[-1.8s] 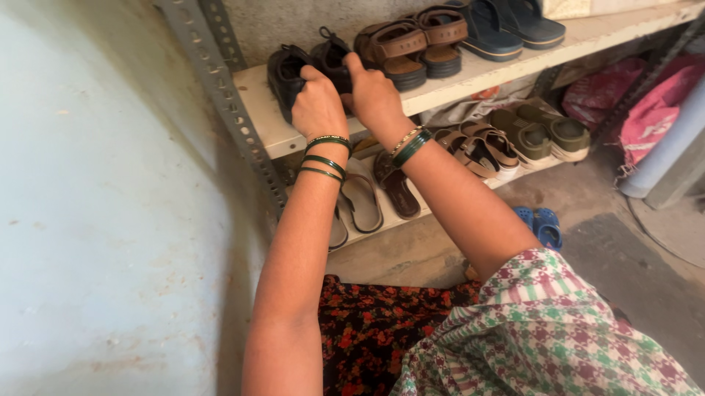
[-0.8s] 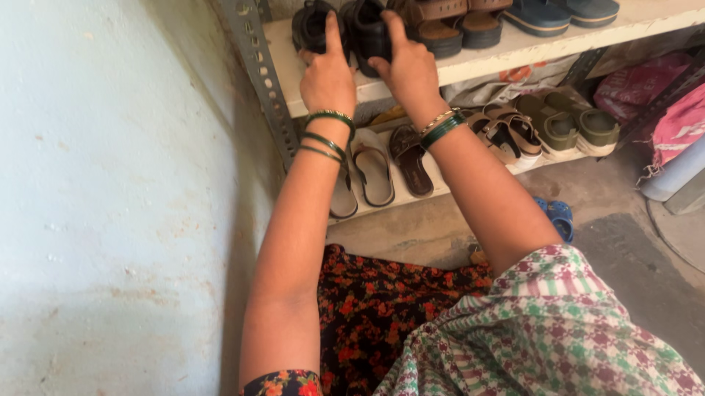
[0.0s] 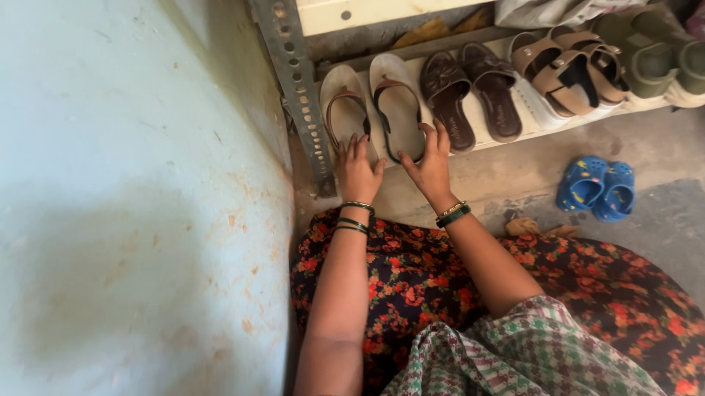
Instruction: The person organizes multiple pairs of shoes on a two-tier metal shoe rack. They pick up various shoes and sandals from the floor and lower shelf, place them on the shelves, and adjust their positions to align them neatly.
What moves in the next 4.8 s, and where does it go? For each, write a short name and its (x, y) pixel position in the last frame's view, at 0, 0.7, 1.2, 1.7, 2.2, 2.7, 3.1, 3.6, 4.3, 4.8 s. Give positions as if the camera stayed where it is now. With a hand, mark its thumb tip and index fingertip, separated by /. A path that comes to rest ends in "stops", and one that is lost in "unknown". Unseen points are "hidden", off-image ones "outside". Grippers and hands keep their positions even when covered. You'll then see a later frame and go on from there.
grey flip-flop with red and black strap: (345, 112) (333, 119) (336, 118) (483, 168) (537, 206) (516, 217) stops
grey flip-flop with red and black strap: (398, 108) (386, 108) (404, 141) (548, 210) (509, 180) stops
dark brown slide sandal: (447, 101) (447, 101) (447, 101) (447, 101) (447, 101) (447, 101) (438, 107) (417, 110) (333, 114) (324, 108)
dark brown slide sandal: (492, 92) (492, 92) (492, 92) (492, 92) (492, 92) (492, 92) (473, 102) (466, 100) (372, 102) (365, 101)
left hand: (384, 159)/(365, 135) (368, 158)/(348, 132) (378, 156)/(337, 127) (468, 230)/(459, 176) (494, 254)/(514, 219) (465, 164)/(447, 135) (458, 157)/(430, 126) (429, 150)/(405, 131) (362, 152)/(332, 141) (354, 154)/(315, 144)
right hand: (400, 155)/(423, 124) (377, 159)/(404, 119) (423, 188)/(446, 140) (567, 255)/(578, 191) (569, 223)/(581, 189) (493, 153)/(511, 128) (460, 139)/(497, 117) (462, 135)/(491, 121) (370, 138)/(395, 127) (361, 152)/(388, 124)

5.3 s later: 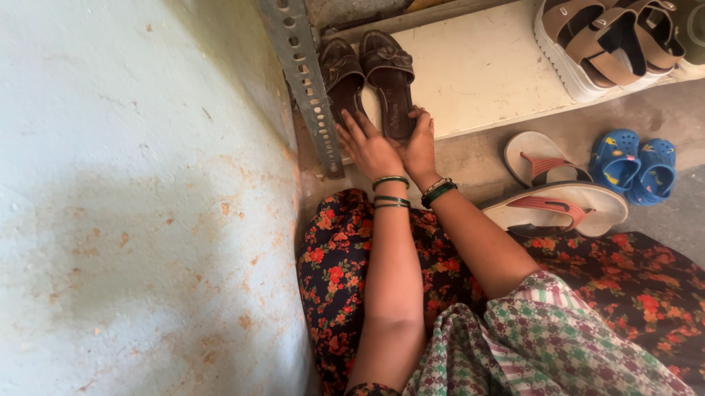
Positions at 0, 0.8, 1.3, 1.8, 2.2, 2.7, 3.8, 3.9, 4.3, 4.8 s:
dark brown slide sandal: (344, 88) (340, 91) (340, 90) (345, 110) stops
tan strappy sandal with white sole: (585, 47) (585, 47) (585, 47) (585, 47) (585, 47) (579, 69) (451, 68) (439, 76) stops
tan strappy sandal with white sole: (647, 37) (647, 37) (647, 37) (647, 37) (647, 37) (647, 37) (558, 74) (534, 76) (489, 70) (481, 72)
left hand: (372, 127)/(354, 110) (374, 138)/(363, 124) (379, 138)/(373, 131) (395, 141)/(384, 116) (521, 149)/(526, 113) (578, 135)/(600, 93) (454, 127)/(444, 116) (447, 129)/(435, 115) (443, 135)/(436, 125) (448, 131)/(441, 121)
right hand: (383, 138)/(414, 109) (381, 148)/(399, 114) (382, 140)/(401, 113) (433, 146)/(451, 116) (580, 151)/(616, 116) (602, 129)/(651, 82) (557, 129)/(584, 114) (536, 129)/(561, 113) (491, 119)/(511, 102) (482, 126)/(498, 109)

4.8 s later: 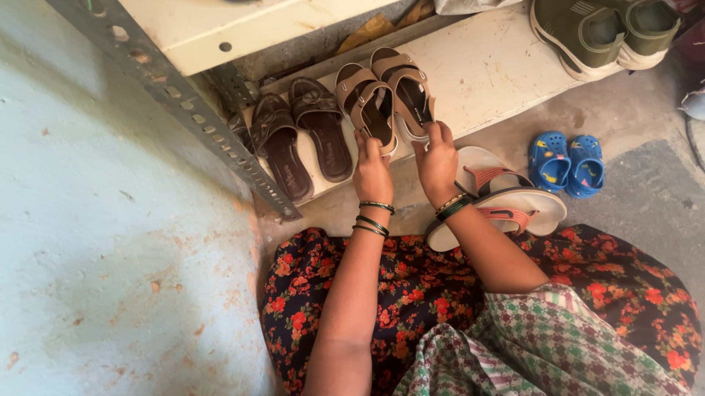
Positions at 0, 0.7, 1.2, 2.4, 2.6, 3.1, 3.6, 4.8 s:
grey flip-flop with red and black strap: (498, 218) (498, 218) (498, 218) (498, 218) (498, 218) (498, 218) (498, 218) (565, 169)
tan strappy sandal with white sole: (366, 108) (376, 120) stops
olive green slip-on sneaker: (578, 34) (578, 34) (578, 34) (510, 63) (461, 72) (444, 81) (459, 90) (459, 90)
olive green slip-on sneaker: (641, 29) (641, 29) (641, 29) (577, 42) (526, 54) (491, 63) (504, 71) (504, 71)
left hand: (386, 153)/(376, 145) (443, 152)/(435, 118) (554, 121)/(563, 67) (514, 114)/(505, 93) (472, 122)/(461, 104) (454, 131)/(445, 112) (476, 153)/(460, 115) (498, 183)/(495, 162)
right hand: (417, 143)/(427, 125) (526, 134)/(549, 90) (608, 103)/(649, 56) (567, 100)/(597, 81) (525, 106)/(550, 85) (491, 112)/(507, 93) (522, 148)/(539, 106) (617, 155)/(622, 143)

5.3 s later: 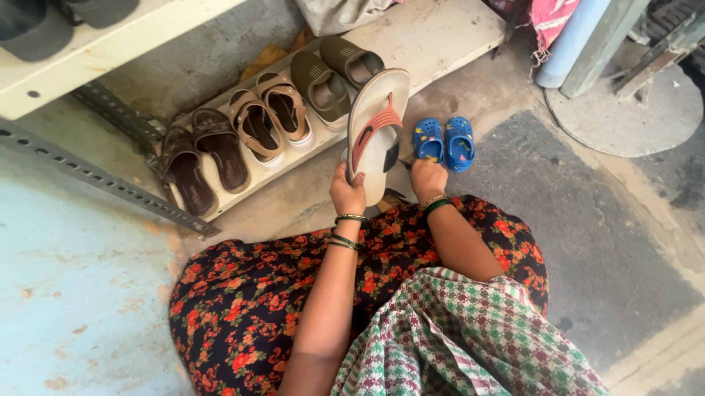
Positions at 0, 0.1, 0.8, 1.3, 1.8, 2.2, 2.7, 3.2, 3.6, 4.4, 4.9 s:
grey flip-flop with red and black strap: (376, 134) (375, 133) (416, 77) (411, 63) (406, 60) (399, 58) (399, 55) (400, 45) stops
grey flip-flop with red and black strap: (397, 187) (398, 184) (481, 94) (472, 81) (450, 52) (426, 40) (431, 37) (431, 13) stops
small blue child's clog: (428, 142) (428, 142) (428, 142) (428, 142) (428, 142) (428, 142) (428, 142) (431, 140) (430, 153) (465, 35) (450, 20)
small blue child's clog: (459, 144) (459, 144) (459, 144) (459, 144) (459, 144) (459, 144) (459, 144) (461, 146) (465, 152) (523, 38) (484, 13)
left hand: (361, 172)/(348, 161) (360, 172)/(346, 160) (419, 114)/(412, 105) (428, 94)/(394, 79) (446, 103)/(429, 65) (443, 98)/(426, 62) (445, 93)/(425, 60) (447, 157)/(434, 137) (433, 185)/(432, 176) (479, 72)/(472, 64) (460, 35)/(451, 22)
right hand: (414, 169)/(418, 170) (422, 162)/(424, 168) (486, 126)/(492, 120) (483, 118)/(489, 102) (476, 72)/(475, 57) (455, 62)/(449, 48) (452, 62)/(470, 46) (464, 159)/(478, 142) (464, 186)/(470, 174) (501, 86)/(518, 77) (474, 36)/(486, 22)

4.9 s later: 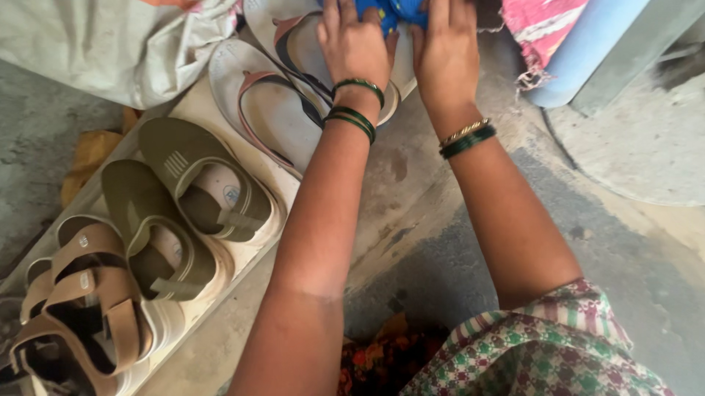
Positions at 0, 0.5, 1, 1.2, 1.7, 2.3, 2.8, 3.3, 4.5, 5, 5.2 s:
grey flip-flop with red and black strap: (268, 108) (268, 108) (268, 108) (268, 108) (268, 108) (268, 108) (268, 108) (268, 108) (268, 108) (291, 116) (293, 113)
grey flip-flop with red and black strap: (303, 49) (303, 49) (303, 49) (303, 49) (303, 49) (303, 49) (303, 49) (303, 49) (303, 49) (331, 67) (331, 66)
small blue child's clog: (369, 11) (372, 15) outside outside outside outside outside outside outside (359, 18) (359, 18)
small blue child's clog: (416, 9) (418, 7) outside outside outside outside outside outside outside stops
left hand: (393, 32)/(372, 14) (395, 26)/outside (396, 28)/outside (396, 28)/outside (377, 39)/(341, 23) (387, 40)/(374, 12) (395, 34)/(391, 1) (404, 27)/(395, 26) (394, 37)/(378, 21) (384, 173)/(353, 114) (382, 170)/(350, 113)
right hand: (416, 31)/(430, 4) (421, 21)/outside (422, 21)/outside (423, 19)/outside (420, 13)/outside (439, 8)/outside (433, 18)/outside (420, 22)/(426, 15) (436, 46)/(438, 27) (371, 132)/(382, 97) (376, 129)/(385, 98)

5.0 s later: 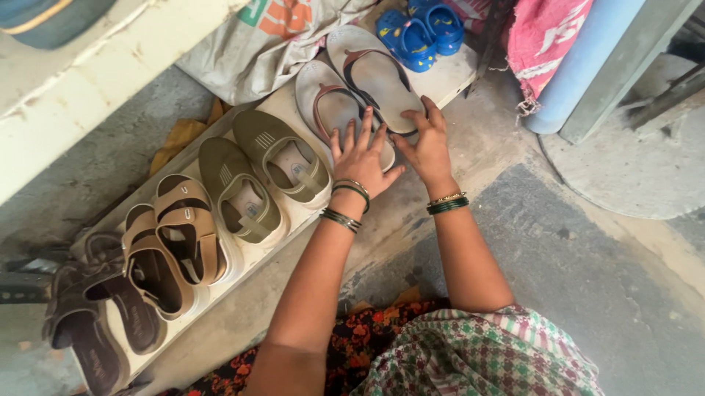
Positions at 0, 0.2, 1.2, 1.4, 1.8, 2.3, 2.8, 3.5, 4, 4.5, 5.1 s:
dark brown slide sandal: (84, 329) (84, 329) (84, 329) (84, 329) (84, 329) (84, 329) (84, 329) (84, 329) (84, 329) (52, 309) (58, 300)
dark brown slide sandal: (126, 295) (126, 295) (126, 295) (126, 295) (126, 295) (126, 295) (126, 295) (126, 295) (126, 295) (87, 280) (54, 337)
olive green slip-on sneaker: (241, 192) (241, 192) (241, 192) (238, 184) (248, 179) (272, 207) (308, 283) (297, 305) stops
olive green slip-on sneaker: (282, 157) (282, 157) (282, 157) (276, 155) (281, 153) (309, 166) (352, 243) (343, 271) (338, 278) stops
left hand: (402, 170)/(383, 121) (400, 168)/(379, 120) (282, 223)/(251, 194) (287, 217)/(264, 200) (298, 211)/(274, 200) (318, 267)/(301, 269) (324, 340)/(310, 332) (208, 338)/(191, 319) (145, 330)/(95, 313) (110, 325)/(73, 318) (127, 314)/(82, 305)
right hand: (394, 137)/(406, 110) (398, 135)/(409, 112) (313, 202)/(308, 156) (310, 197)/(320, 162) (309, 196)/(320, 166) (340, 225)/(359, 224) (403, 275)/(405, 258) (350, 304)/(350, 271) (148, 370)/(123, 343) (112, 327)/(113, 280) outside/(120, 339)

